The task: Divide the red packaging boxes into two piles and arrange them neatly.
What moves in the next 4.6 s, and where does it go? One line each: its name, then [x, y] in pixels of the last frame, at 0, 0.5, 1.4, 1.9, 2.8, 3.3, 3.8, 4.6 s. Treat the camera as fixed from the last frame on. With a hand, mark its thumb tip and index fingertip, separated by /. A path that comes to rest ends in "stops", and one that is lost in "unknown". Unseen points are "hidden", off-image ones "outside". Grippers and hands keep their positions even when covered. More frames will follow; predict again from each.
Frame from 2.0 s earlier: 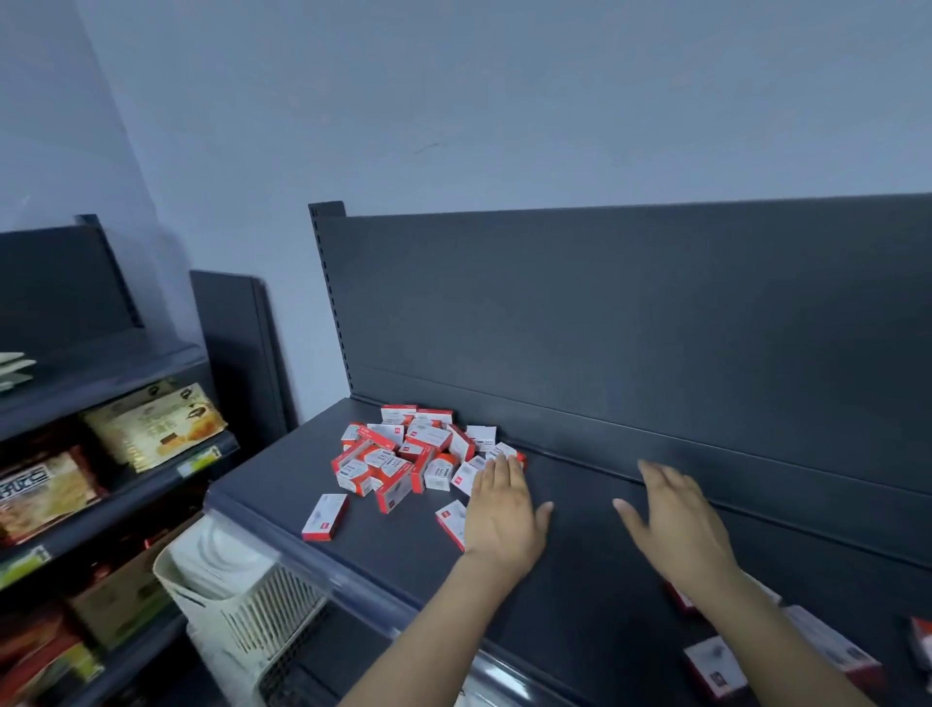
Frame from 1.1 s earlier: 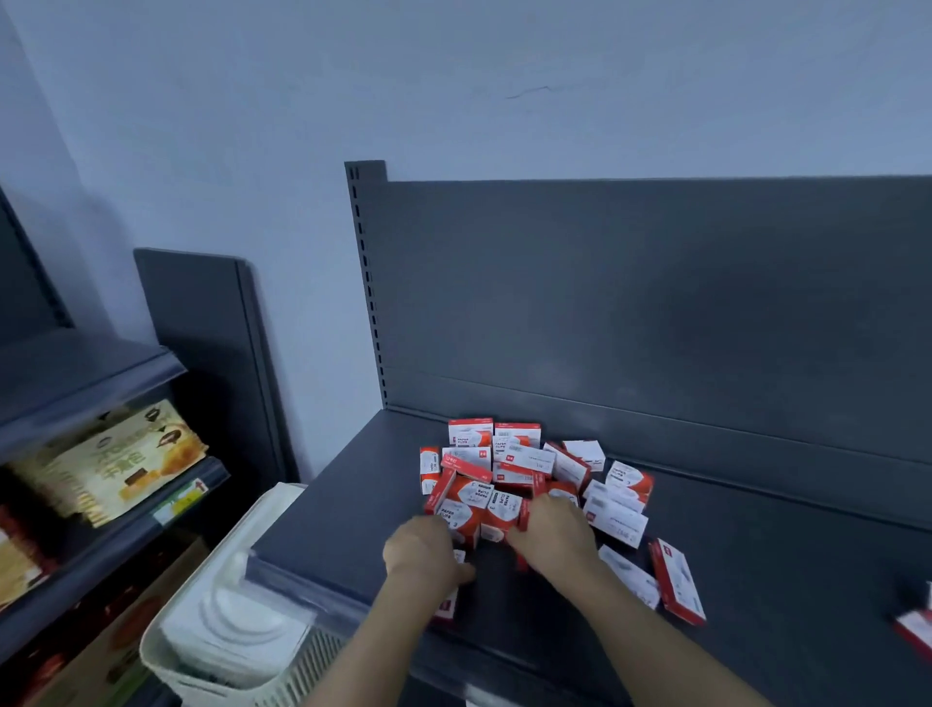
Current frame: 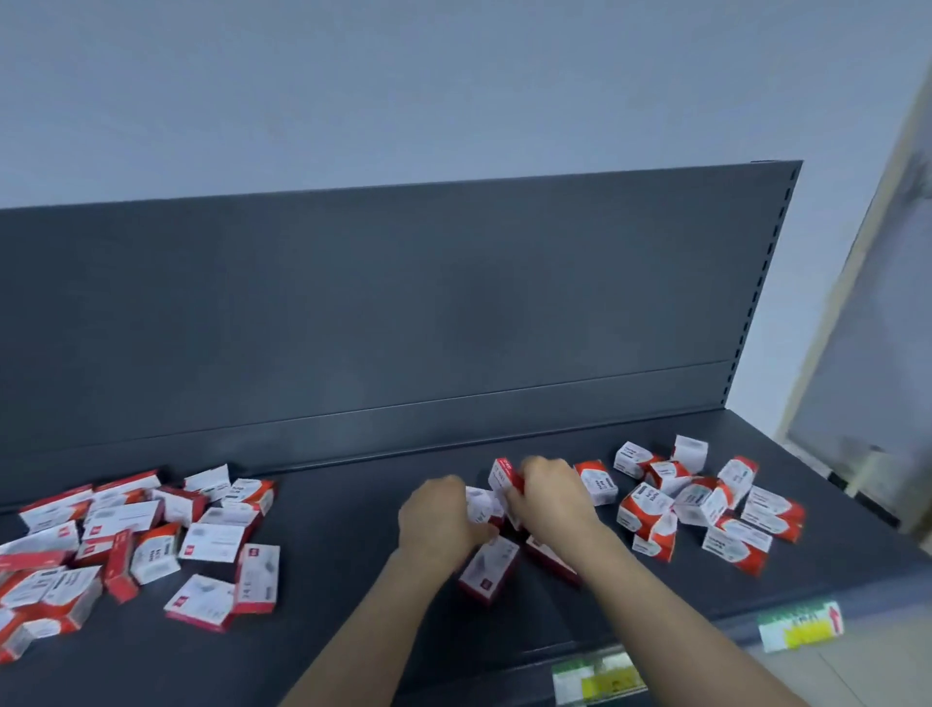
flat red and white staple box: [505, 478] [525, 505] hidden hidden hidden hidden hidden hidden
chunky orange-red and white box: [9, 636] [9, 636] [9, 636] [23, 624] [51, 567] [408, 462] [637, 438] hidden
chunky orange-red and white box: [66, 599] [66, 599] [66, 599] [59, 594] [88, 562] [439, 470] [686, 444] hidden
left hand: [491, 521]/[462, 507] [526, 526]/[494, 520] [265, 492]/[208, 454] outside/[4, 626] [26, 591]/[38, 560] [417, 477]/[411, 444] [663, 446]/[636, 427] [659, 418]/[627, 392]
right hand: [507, 475]/[526, 482] [525, 479]/[537, 473] [278, 490]/[303, 440] [8, 631]/[20, 582] [65, 575]/[76, 519] [435, 476]/[442, 428] [688, 451]/[692, 422] [661, 432]/[675, 417]

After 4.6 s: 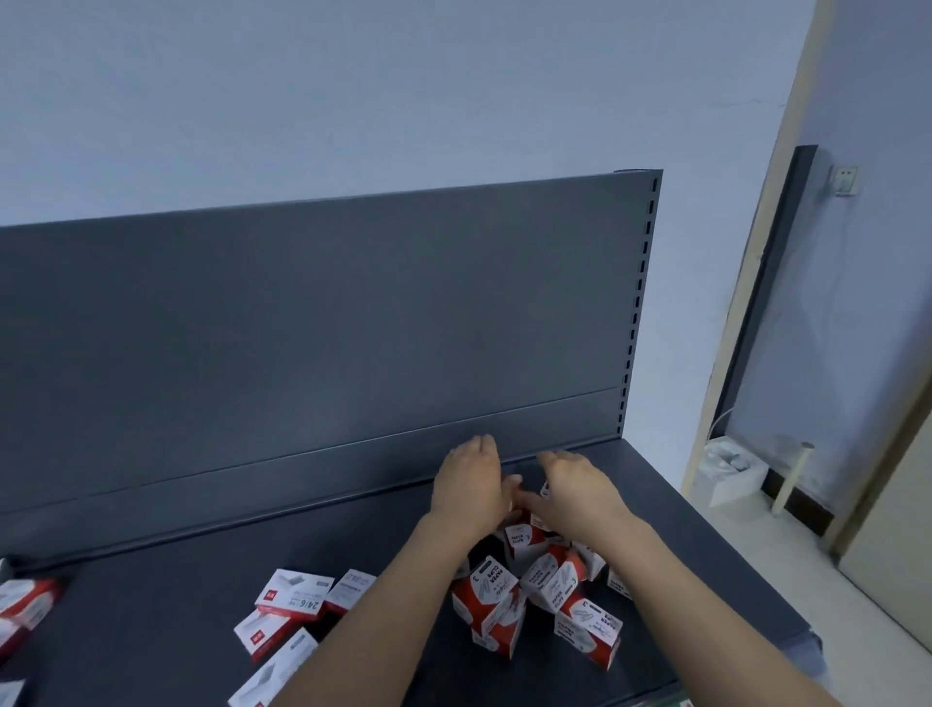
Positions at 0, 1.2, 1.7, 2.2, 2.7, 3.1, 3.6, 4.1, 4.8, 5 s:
flat red and white staple box: outside outside outside outside [68, 549] [269, 564] [288, 606] [280, 643] stops
flat red and white staple box: outside outside outside outside [143, 579] [331, 580] [342, 598] hidden hidden hidden
left hand: [516, 472]/[489, 439] outside outside outside [54, 548]/[42, 570] [242, 569]/[246, 584] [275, 638]/[282, 639] [167, 556]/[127, 501] outside outside
right hand: [514, 490]/[539, 467] outside outside outside [151, 556]/[173, 552] [330, 558]/[349, 558] [357, 568]/[360, 570] [207, 539]/[247, 477] outside outside

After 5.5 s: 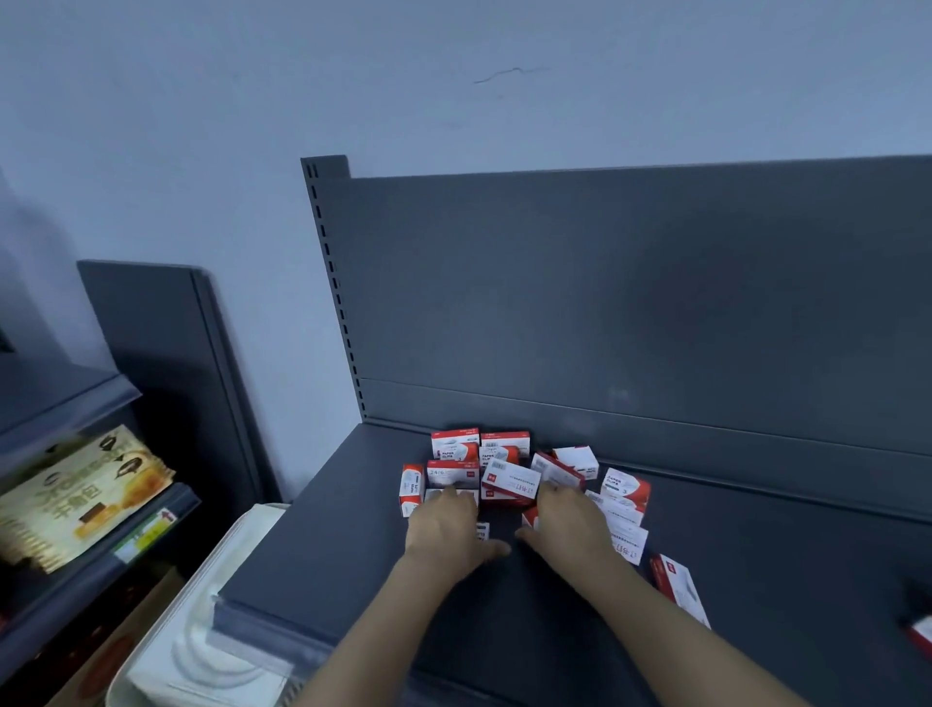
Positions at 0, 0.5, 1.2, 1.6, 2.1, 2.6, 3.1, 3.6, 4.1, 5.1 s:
chunky orange-red and white box: [479, 531] [536, 487] outside outside outside outside stops
chunky orange-red and white box: [532, 518] [587, 472] outside outside outside hidden hidden hidden hidden hidden
flat red and white staple box: [449, 498] [449, 498] [449, 498] [449, 498] [449, 498] [449, 498] [449, 498] [449, 498] [455, 498] [652, 453]
flat red and white staple box: [511, 480] [511, 480] [511, 480] [511, 480] [511, 480] [511, 480] [511, 480] [507, 479] [503, 477] [703, 455]
left hand: [506, 542]/[468, 506] [554, 516]/[537, 492] outside outside outside outside outside [578, 484]/[527, 426] [481, 515]/[466, 471] [660, 463]/[632, 458]
right hand: [517, 525]/[539, 491] [588, 480]/[603, 460] outside outside outside outside outside [633, 485]/[646, 428] [513, 501]/[518, 458] [708, 471]/[726, 454]

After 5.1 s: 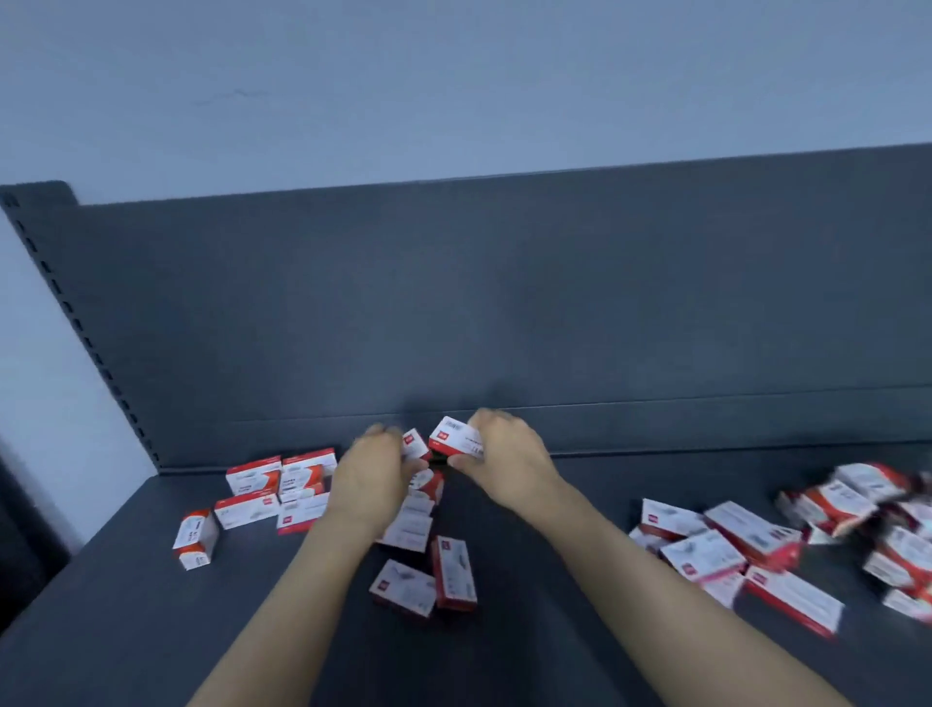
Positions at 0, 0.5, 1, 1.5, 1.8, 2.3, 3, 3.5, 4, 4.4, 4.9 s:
flat red and white staple box: [415, 445] [681, 495] [778, 633] [800, 665] [760, 661] stops
flat red and white staple box: [457, 437] [822, 493] [804, 527] [791, 529] hidden hidden hidden hidden hidden hidden hidden
flat red and white staple box: [246, 509] [246, 509] [246, 509] [246, 509] [246, 509] [246, 509] [259, 495] [287, 489] [540, 430] [673, 505] [654, 539]
flat red and white staple box: [304, 512] [304, 512] [304, 512] [304, 512] [304, 512] [302, 513] [299, 514] [310, 483] [589, 432] [732, 480] [725, 500]
left hand: [421, 452]/[400, 453] [703, 505]/[678, 504] [805, 647]/[757, 586] [823, 631]/[772, 616] [611, 480]/[563, 435] [355, 494]/[312, 451] [240, 502]/[255, 488] [267, 475]/[268, 476] [529, 428]/[523, 436] [674, 484]/[667, 506] [666, 519]/[650, 533]
right hand: [453, 451]/[472, 432] [742, 497]/[760, 479] [725, 512]/[745, 497] [717, 501]/[729, 482] [648, 457]/[661, 404] [395, 471]/[413, 415] [293, 523]/[309, 484] [307, 493]/[331, 470] [590, 439]/[607, 423] [742, 492]/[758, 486] [722, 512]/[746, 499]

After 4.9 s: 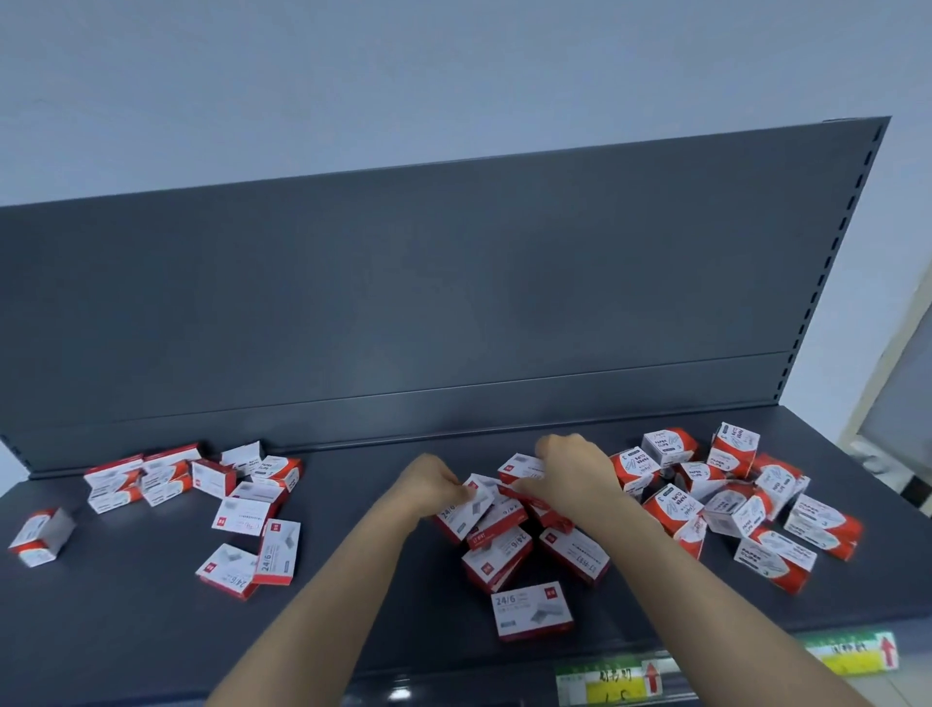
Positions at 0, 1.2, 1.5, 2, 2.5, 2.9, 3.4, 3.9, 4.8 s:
flat red and white staple box: [466, 509] hidden hidden hidden hidden [448, 519] stops
chunky orange-red and white box: [41, 535] [41, 535] [41, 535] [59, 528] [76, 521] [167, 431] [513, 414] [724, 492] [769, 613]
chunky orange-red and white box: [166, 484] [166, 484] [161, 484] [154, 485] [151, 505] [205, 438] [552, 426] [813, 479] [839, 519]
left hand: [473, 490]/[464, 504] [291, 450]/[242, 415] [142, 476]/[103, 447] [77, 499]/[37, 502] [60, 523]/[49, 518] [157, 435]/[157, 410] [518, 421]/[512, 394] [748, 490]/[746, 450] [804, 587]/[774, 599]
right hand: [511, 480]/[540, 467] [319, 443]/[338, 386] [172, 471]/[196, 422] [153, 500]/[149, 474] [126, 517]/[148, 479] [176, 449]/[214, 430] [533, 435]/[563, 409] [789, 484]/[820, 463] [813, 507]/[820, 490]

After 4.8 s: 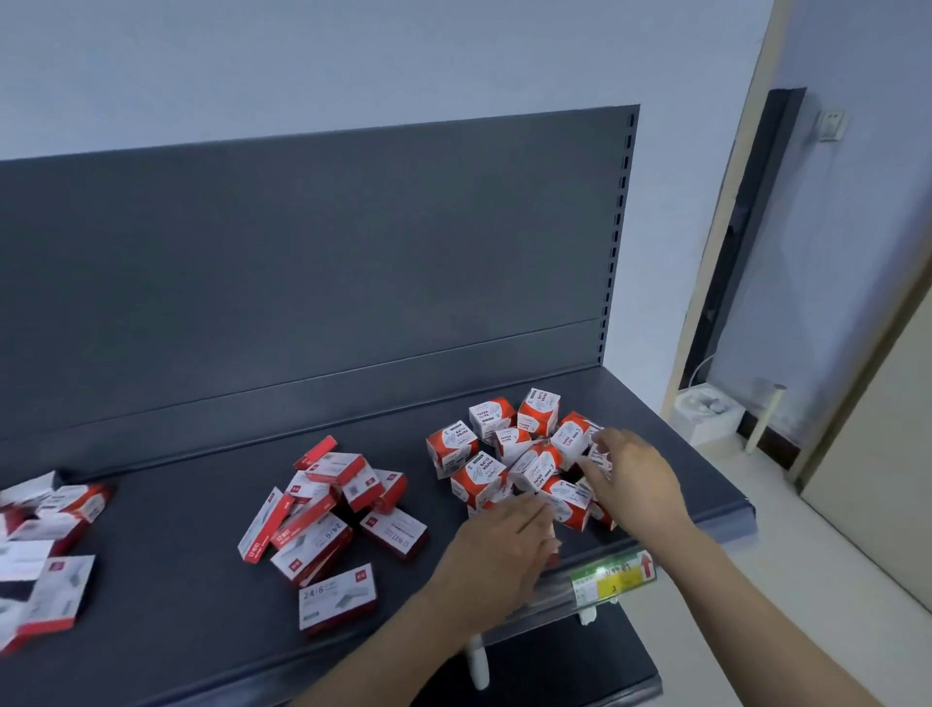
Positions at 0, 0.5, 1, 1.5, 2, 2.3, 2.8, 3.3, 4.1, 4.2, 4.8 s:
chunky orange-red and white box: [550, 551] [531, 538] [531, 538] [531, 538] [531, 538] [531, 538] [531, 538] [531, 538] hidden hidden hidden
flat red and white staple box: outside outside outside outside [23, 614] [90, 541] [309, 551] [346, 583] [322, 595] [322, 595] hidden
flat red and white staple box: [57, 593] [57, 593] [58, 596] [59, 598] [61, 576] [151, 508] [359, 517] [386, 535] hidden hidden hidden
left hand: [554, 525]/[552, 538] [358, 402]/[312, 355] [69, 501]/[51, 465] outside/[18, 599] [12, 638]/[41, 590] [96, 563]/[109, 524] [319, 577]/[316, 540] [353, 591]/[342, 559] [178, 446]/[116, 394] [151, 456]/[87, 402] outside
right hand: [583, 452]/[594, 436] [391, 398]/[415, 342] [92, 516]/[131, 459] [4, 581]/[85, 538] [28, 561]/[81, 537] [118, 491]/[169, 477] [330, 519]/[361, 485] [363, 550]/[382, 512] [198, 448]/[226, 371] [161, 462]/[189, 385] [11, 505]/[54, 470]

